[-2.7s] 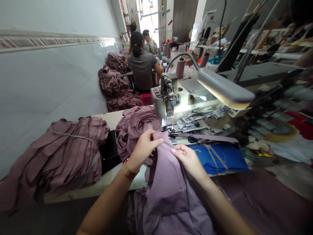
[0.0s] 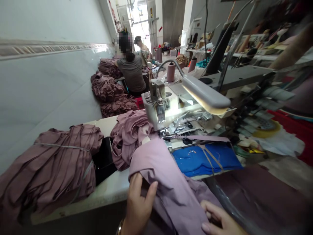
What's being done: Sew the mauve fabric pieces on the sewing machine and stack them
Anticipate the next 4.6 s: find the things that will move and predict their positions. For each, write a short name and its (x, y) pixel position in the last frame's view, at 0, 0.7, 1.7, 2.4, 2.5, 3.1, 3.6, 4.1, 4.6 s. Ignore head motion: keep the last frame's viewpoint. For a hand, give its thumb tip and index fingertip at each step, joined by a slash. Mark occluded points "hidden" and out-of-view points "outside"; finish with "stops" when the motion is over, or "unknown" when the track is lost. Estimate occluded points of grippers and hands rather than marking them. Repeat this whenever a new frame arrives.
mauve fabric piece: (166, 183) (159, 171) (151, 151) (156, 157) (157, 157) (149, 149) (141, 135) (133, 163) (149, 179)
left hand: (151, 183)/(146, 170) (151, 143)/(146, 129) unknown
right hand: (201, 223)/(202, 222) (180, 190)/(184, 188) (170, 163)/(168, 162) (181, 182)/(182, 184) (183, 181)/(183, 183) (175, 164)/(172, 160) (169, 152)/(162, 148) (162, 160)/(158, 159) (164, 174)/(159, 171)

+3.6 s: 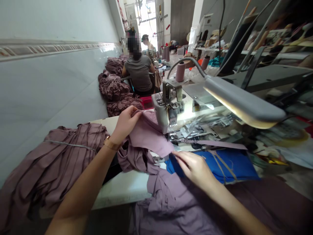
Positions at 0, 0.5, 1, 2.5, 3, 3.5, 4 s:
mauve fabric piece: (148, 137) (140, 167) (156, 185) (162, 171) (160, 184) (170, 189) (172, 191)
left hand: (140, 113)/(140, 114) (124, 158)/(123, 161) (162, 157)/(173, 154) (159, 179)/(170, 199) (148, 155)/(150, 151) (155, 177)/(154, 185) (161, 167)/(154, 181)
right hand: (177, 157)/(169, 152) (170, 166)/(166, 164) (173, 181)/(167, 177) (185, 188)/(178, 186) (172, 220)/(159, 205) unknown

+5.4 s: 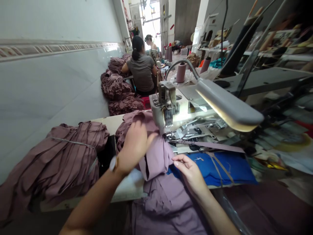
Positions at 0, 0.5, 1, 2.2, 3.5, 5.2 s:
mauve fabric piece: (156, 151) (145, 156) (152, 152) (139, 129) stops
mauve fabric piece: (166, 206) (166, 206) (166, 206) (166, 206) (166, 196) (168, 190)
left hand: (159, 145)/(149, 145) (134, 128)/(133, 135) (142, 135)/(141, 140) (155, 142)/(160, 135) (162, 155)/(171, 151) (158, 176)/(154, 191)
right hand: (174, 161)/(174, 160) (170, 185)/(169, 182) (180, 175)/(177, 174) (172, 155)/(167, 147) (174, 176)/(172, 171) unknown

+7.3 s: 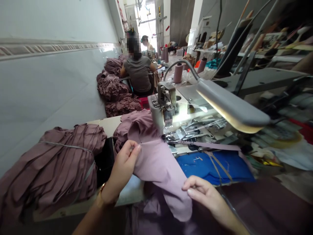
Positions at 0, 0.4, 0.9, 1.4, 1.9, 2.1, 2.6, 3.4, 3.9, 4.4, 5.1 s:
mauve fabric piece: (156, 163) (152, 154) (145, 136) (137, 146) (150, 181) (165, 187) (163, 184) (161, 174) (157, 194) (168, 186) (162, 172)
left hand: (139, 146)/(138, 150) (138, 130)/(138, 133) (134, 110)/(133, 112) (116, 144)/(118, 137) (153, 161)/(164, 156) (161, 159)/(172, 152) (158, 152)/(168, 147) (164, 187)/(173, 211) (152, 166)/(158, 163) (149, 182)/(153, 183) (156, 150)/(144, 129)
right hand: (186, 190)/(184, 190) (180, 175)/(176, 173) (174, 159)/(169, 153) (167, 162)/(164, 159) (157, 181)/(152, 178) (178, 180)/(174, 165) (170, 156)/(167, 144) (179, 171)/(170, 170) unknown

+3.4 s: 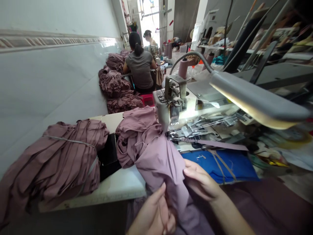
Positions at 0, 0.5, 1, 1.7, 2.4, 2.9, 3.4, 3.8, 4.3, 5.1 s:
mauve fabric piece: (164, 171) (166, 198) (179, 186) (173, 170) (162, 152) (160, 144) (165, 156) (160, 149) (151, 138) (141, 128)
left hand: (167, 183)/(176, 208) (156, 163)/(161, 160) (152, 179)/(156, 180) (160, 147)/(147, 126) unknown

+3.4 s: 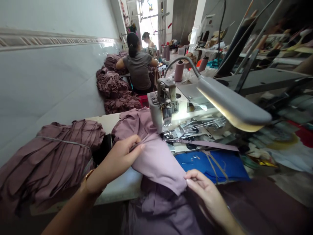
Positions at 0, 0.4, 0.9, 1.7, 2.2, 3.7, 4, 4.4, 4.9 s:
mauve fabric piece: (154, 157) (151, 150) (143, 139) (134, 129) (131, 133) stops
mauve fabric piece: (161, 212) (161, 212) (161, 212) (161, 212) (165, 219) (166, 213) (168, 206) (166, 199) (159, 198)
left hand: (143, 145)/(139, 151) (142, 132)/(139, 136) (164, 166)/(171, 157) (148, 143)/(150, 133) (159, 174)/(162, 176) (156, 153)/(167, 150) (157, 152)/(166, 148) (159, 162)/(162, 164) (142, 190)/(150, 182)
right hand: (185, 182)/(184, 183) (177, 171)/(175, 171) (170, 156)/(167, 152) (171, 175)/(168, 174) (175, 182)/(172, 178) (187, 214)/(171, 197) (187, 207)/(174, 190) (179, 183)/(171, 170) (190, 218)/(174, 198)

